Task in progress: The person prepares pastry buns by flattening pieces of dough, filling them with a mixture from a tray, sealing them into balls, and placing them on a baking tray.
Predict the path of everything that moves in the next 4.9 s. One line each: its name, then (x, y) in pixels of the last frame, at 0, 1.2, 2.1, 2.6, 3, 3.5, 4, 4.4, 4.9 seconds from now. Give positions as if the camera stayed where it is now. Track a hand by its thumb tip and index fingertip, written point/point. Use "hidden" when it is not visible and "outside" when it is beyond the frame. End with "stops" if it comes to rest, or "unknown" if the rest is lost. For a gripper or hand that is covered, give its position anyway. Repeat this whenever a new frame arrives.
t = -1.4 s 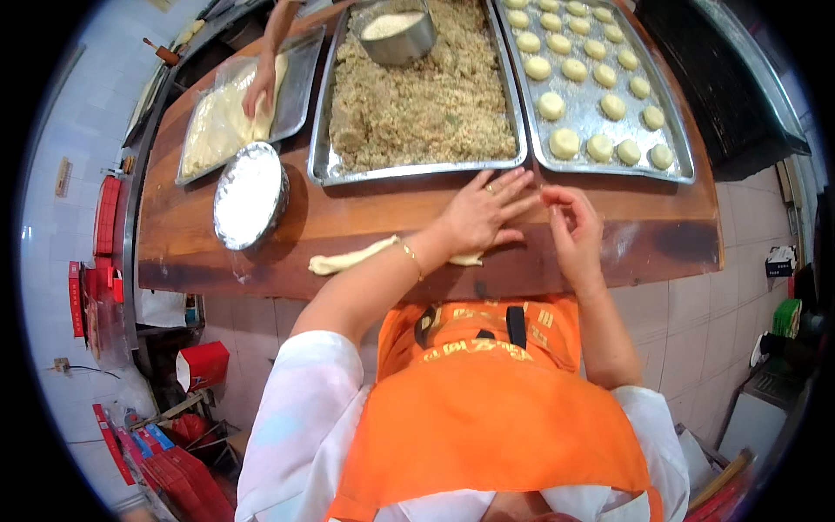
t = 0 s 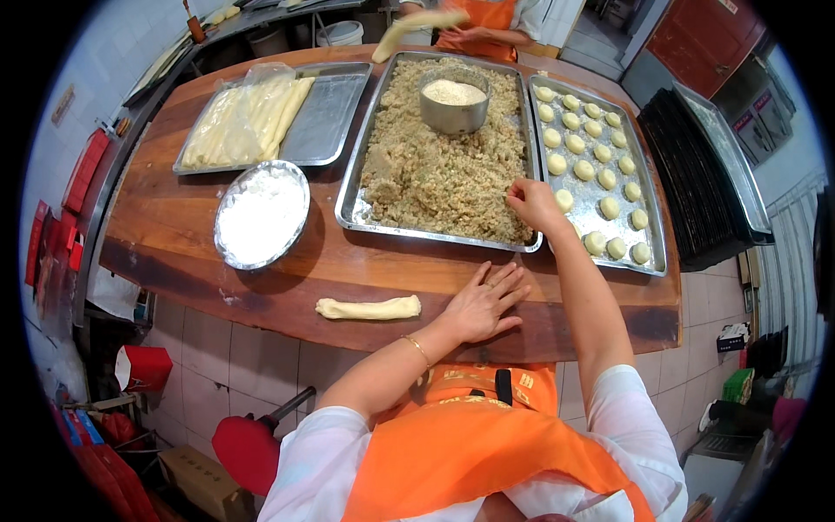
pale dough piece for a bun: hidden hidden (474, 331) (481, 324) (474, 320) (476, 317) (467, 309) (466, 291) (466, 278)
left hand: (519, 320)/(528, 286) (518, 321)/(524, 284) (519, 306)/(520, 278) (477, 314)/(494, 294) (475, 301)/(482, 295) (477, 306)/(472, 305) (461, 289)/(466, 289) (463, 271)/(473, 267) (450, 250)/(467, 249)
right hand: (510, 199)/(512, 199) (519, 184)/(520, 185) (516, 193)/(517, 191) (652, 266)/(651, 266) (678, 296)/(684, 292) (488, 233)/(504, 182) (496, 207)/(506, 201) (493, 161)/(494, 166) (493, 156)/(496, 164)

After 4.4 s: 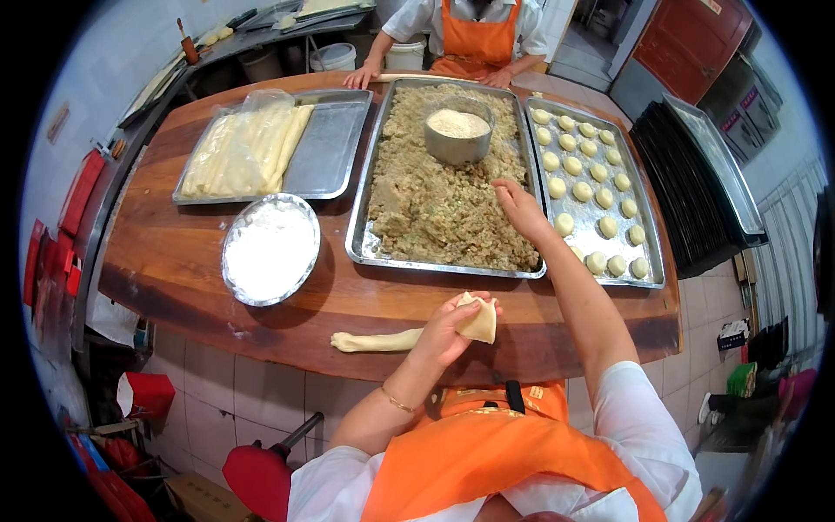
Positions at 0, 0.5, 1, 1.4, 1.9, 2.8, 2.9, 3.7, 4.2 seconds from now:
pale dough piece for a bun: (478, 318) (477, 307) (475, 306) (468, 291) (491, 239) (468, 218) (469, 216) (466, 229) (483, 221)
lump of brown filling: hidden hidden hidden (516, 200) (506, 199) hidden hidden (468, 227) hidden
left hand: (475, 300)/(483, 296) (462, 280)/(477, 279) (459, 281)/(475, 279) (459, 270)/(468, 265) (469, 219)/(483, 216) (465, 213)/(473, 208) (463, 211)/(473, 206) (440, 203)/(457, 208) (458, 201)/(478, 202)
right hand: (497, 190)/(497, 193) (497, 185)/(500, 192) (501, 182)/(499, 197) (525, 176)/(510, 181) (499, 200)/(495, 191) (482, 233)/(479, 217) (482, 232)/(480, 215) (485, 218)/(493, 181) (485, 218)/(475, 203)

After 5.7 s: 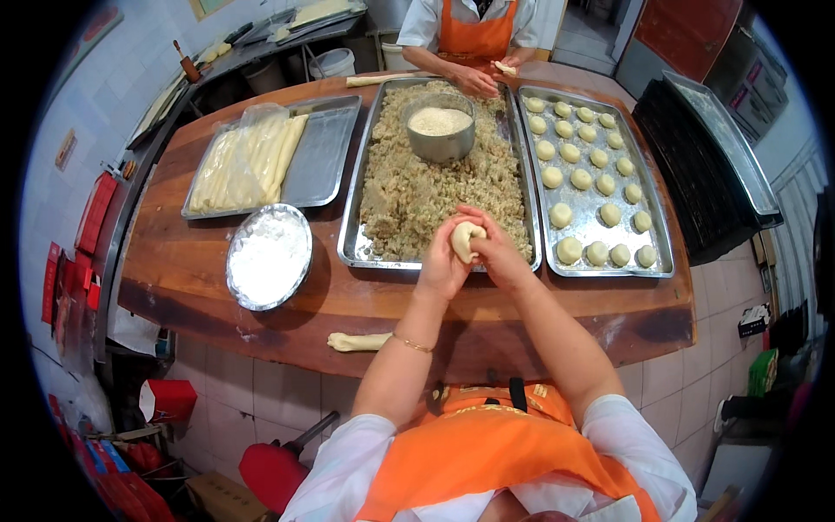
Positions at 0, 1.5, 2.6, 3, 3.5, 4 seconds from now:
pale dough piece for a bun: (467, 240) (476, 247) (492, 260) (491, 265) (500, 281) (502, 283)
left hand: (450, 218)/(467, 219) (450, 232)/(479, 226) (467, 247)/(504, 250) (466, 255)/(501, 251) (480, 267)/(507, 266) (494, 273)/(508, 262)
right hand: (465, 242)/(456, 208) (458, 256)/(454, 228) (486, 243)/(459, 233) (496, 238)/(462, 245) (502, 251)/(462, 258) (505, 252)/(466, 271)

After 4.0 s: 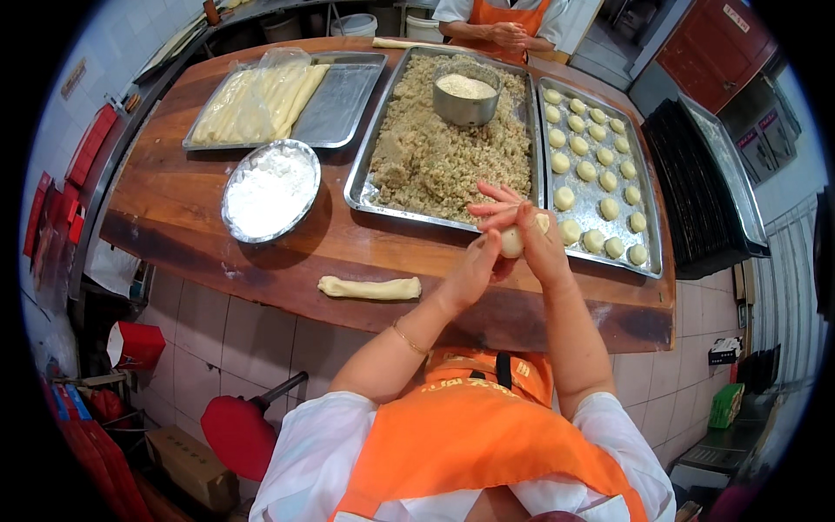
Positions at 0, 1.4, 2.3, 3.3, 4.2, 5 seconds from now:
pale dough piece for a bun: (514, 240) (490, 239) (503, 268) hidden (482, 291) (596, 208)
left hand: (507, 230)/(519, 226) (466, 215)/(499, 220) (515, 271)/(523, 261) (508, 277)/(514, 252) (487, 304)/(487, 265) (489, 251)/(506, 250)
right hand: (528, 204)/(482, 223) (512, 236)/(518, 229) (519, 269)/(521, 261) (550, 295)/(553, 285) (527, 302)/(527, 293) (585, 218)/(597, 196)

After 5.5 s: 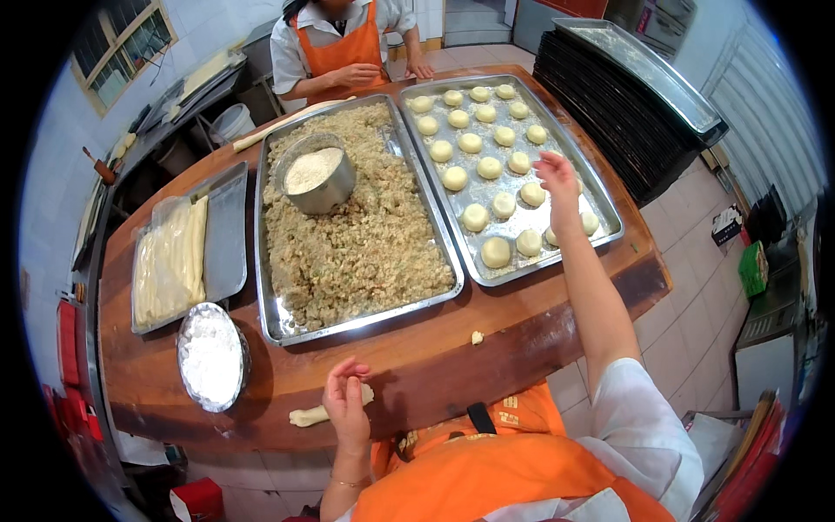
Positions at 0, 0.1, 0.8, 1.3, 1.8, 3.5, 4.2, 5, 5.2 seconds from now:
pale dough log: (321, 412) (321, 412) (329, 411) (330, 408) (362, 389) (336, 403) stops
pale dough piece for a bun: hidden hidden hidden hidden (403, 378) (438, 386) (441, 383) (445, 379) (439, 385)
left hand: (357, 376)/(355, 357) (359, 387)/(341, 362) (352, 411)/(344, 399) (372, 390)/(370, 385) (365, 390)/(354, 361) (473, 343)/(471, 305) (477, 366)/(465, 327) (441, 380)/(440, 360) (431, 377)/(428, 369)
right hand: (533, 176)/(536, 158) (536, 177)/(534, 167) (360, 403)/(351, 379) (380, 392)/(382, 381) (404, 386)/(388, 378) (496, 328)/(489, 315) (389, 274)/(397, 223) (392, 222)/(401, 225) (382, 232)/(396, 233)

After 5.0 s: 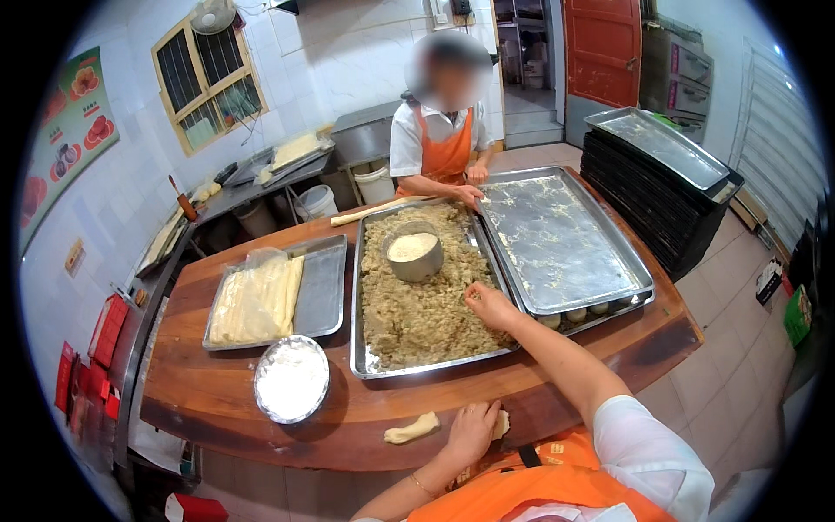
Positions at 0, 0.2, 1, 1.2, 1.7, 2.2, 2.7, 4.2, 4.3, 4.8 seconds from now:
pale dough piece for a bun: (500, 424) (495, 427) (473, 400) (466, 386) (458, 327) (442, 316) (440, 316) (446, 332) (445, 332) (444, 341)
lump of brown filling: hidden hidden (474, 295) (476, 291) (456, 301) hidden hidden hidden hidden (444, 342)
left hand: (496, 424)/(497, 408) (488, 419)/(487, 413) (472, 390)/(478, 384) (464, 372)/(470, 368) (438, 311)/(449, 305) (444, 310)/(453, 305) (431, 312)/(443, 302) (427, 314)/(440, 320) (427, 313)/(438, 322) (422, 323)/(435, 320)
right hand: (469, 292)/(475, 297) (461, 300)/(470, 304) (471, 276)/(460, 285) (477, 267)/(469, 285) (452, 310)/(449, 294) (455, 325)/(454, 312) (451, 327)/(449, 311) (444, 339)/(439, 306) (444, 340)/(438, 309) (447, 331)/(444, 291)

